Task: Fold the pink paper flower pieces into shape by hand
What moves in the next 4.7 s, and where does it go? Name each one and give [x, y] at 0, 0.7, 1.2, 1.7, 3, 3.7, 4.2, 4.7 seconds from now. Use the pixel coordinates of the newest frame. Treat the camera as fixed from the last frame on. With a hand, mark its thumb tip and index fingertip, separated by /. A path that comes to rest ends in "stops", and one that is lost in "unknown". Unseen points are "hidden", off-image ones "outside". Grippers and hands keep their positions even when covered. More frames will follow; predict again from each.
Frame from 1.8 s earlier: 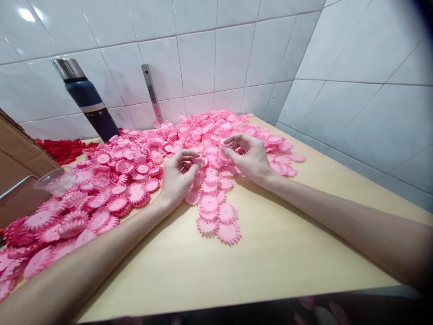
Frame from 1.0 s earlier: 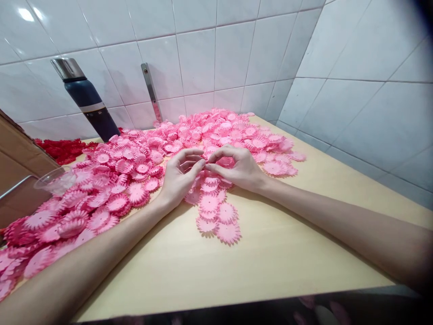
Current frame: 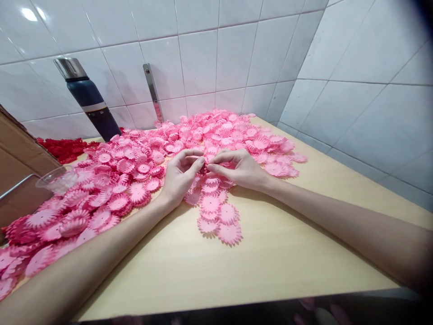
left hand: [208, 160]/[205, 157] [205, 162]/[196, 163] [203, 161]/[195, 161] [206, 166]/[206, 165] [208, 163]/[208, 155] [208, 163]/[203, 152] stops
right hand: [208, 169]/[205, 169] [223, 152]/[221, 156] [224, 155]/[216, 159] [214, 161]/[213, 157] [207, 167]/[210, 162] [208, 168]/[204, 162] stops

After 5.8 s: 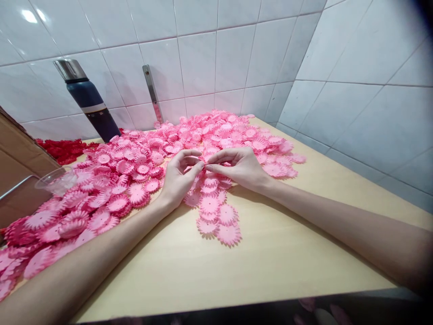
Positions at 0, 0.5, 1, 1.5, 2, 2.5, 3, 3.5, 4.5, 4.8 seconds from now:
right hand: [206, 170]/[206, 165] [207, 170]/[208, 163] [209, 171]/[208, 163] [210, 172]/[208, 160] [209, 169]/[208, 164] [218, 154]/[217, 155] [209, 162]/[210, 150] [211, 155]/[211, 159] [206, 166]/[209, 167] [208, 165]/[209, 166]

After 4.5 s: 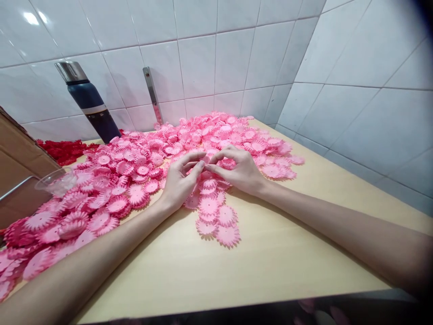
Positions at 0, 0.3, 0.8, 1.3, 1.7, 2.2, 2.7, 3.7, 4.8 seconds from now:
left hand: [208, 163]/[208, 155] [209, 165]/[209, 159] [209, 165]/[210, 162] [212, 167]/[207, 162] [210, 167]/[206, 161] [209, 168]/[204, 159] [210, 167]/[203, 166] [204, 165]/[201, 164] [205, 164]/[201, 163]
right hand: [206, 167]/[209, 168] [207, 166]/[208, 167] [207, 170]/[208, 169] [209, 169]/[204, 168] [211, 165]/[209, 168] [216, 155]/[216, 159] [211, 166]/[207, 167] [210, 164]/[211, 160] [215, 155]/[219, 152]

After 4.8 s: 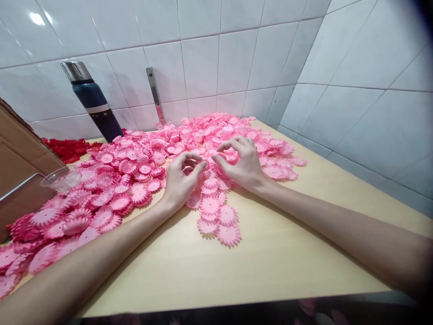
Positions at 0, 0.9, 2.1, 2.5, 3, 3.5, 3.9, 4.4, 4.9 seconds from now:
right hand: [217, 155]/[221, 152] [211, 164]/[207, 167] [209, 166]/[207, 168] [211, 161]/[211, 166] [212, 164]/[210, 169] [216, 155]/[216, 160] [213, 162]/[211, 165] [206, 170]/[210, 170] [211, 163]/[209, 168]

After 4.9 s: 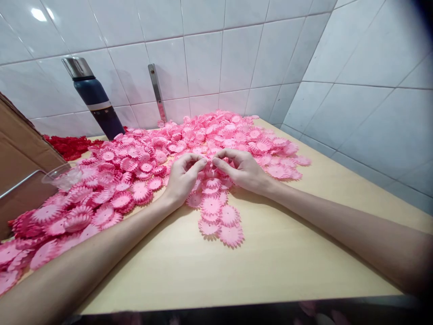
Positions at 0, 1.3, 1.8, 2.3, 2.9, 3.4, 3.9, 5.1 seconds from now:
left hand: [207, 161]/[207, 166] [214, 163]/[209, 166] [213, 164]/[206, 167] [208, 169]/[207, 166] [212, 168]/[211, 166] [210, 172]/[208, 168] [202, 166]/[204, 167] [210, 158]/[209, 166]
right hand: [213, 162]/[211, 166] [214, 161]/[215, 165] [216, 156]/[217, 163] [209, 172]/[216, 169] [212, 170]/[219, 159] [211, 168]/[215, 157] [215, 160]/[225, 150] [213, 164]/[224, 158]

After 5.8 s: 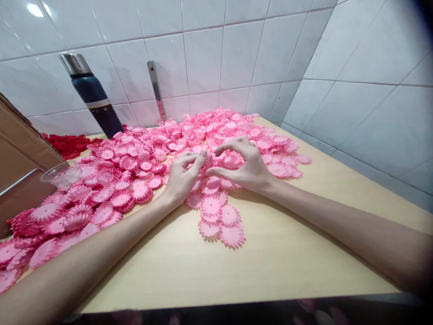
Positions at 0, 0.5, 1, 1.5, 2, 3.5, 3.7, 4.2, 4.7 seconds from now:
small stack of pink paper flower pieces: [206, 161] [210, 163] [208, 165] [209, 158] [213, 161] [204, 165] [179, 153] hidden hidden
left hand: [207, 154]/[210, 170] [210, 163]/[211, 160] [212, 164]/[216, 159] [209, 158]/[211, 151] [212, 164]/[210, 152] [205, 159]/[197, 155] [182, 149]/[177, 146] [168, 127]/[164, 117] [162, 142]/[165, 141]
right hand: [207, 171]/[214, 158] [224, 148]/[226, 145] [207, 169]/[213, 164] [216, 162]/[209, 155] [212, 164]/[223, 155] [209, 171]/[228, 160] [219, 148]/[232, 148] [208, 175]/[203, 170] [216, 162]/[212, 157]

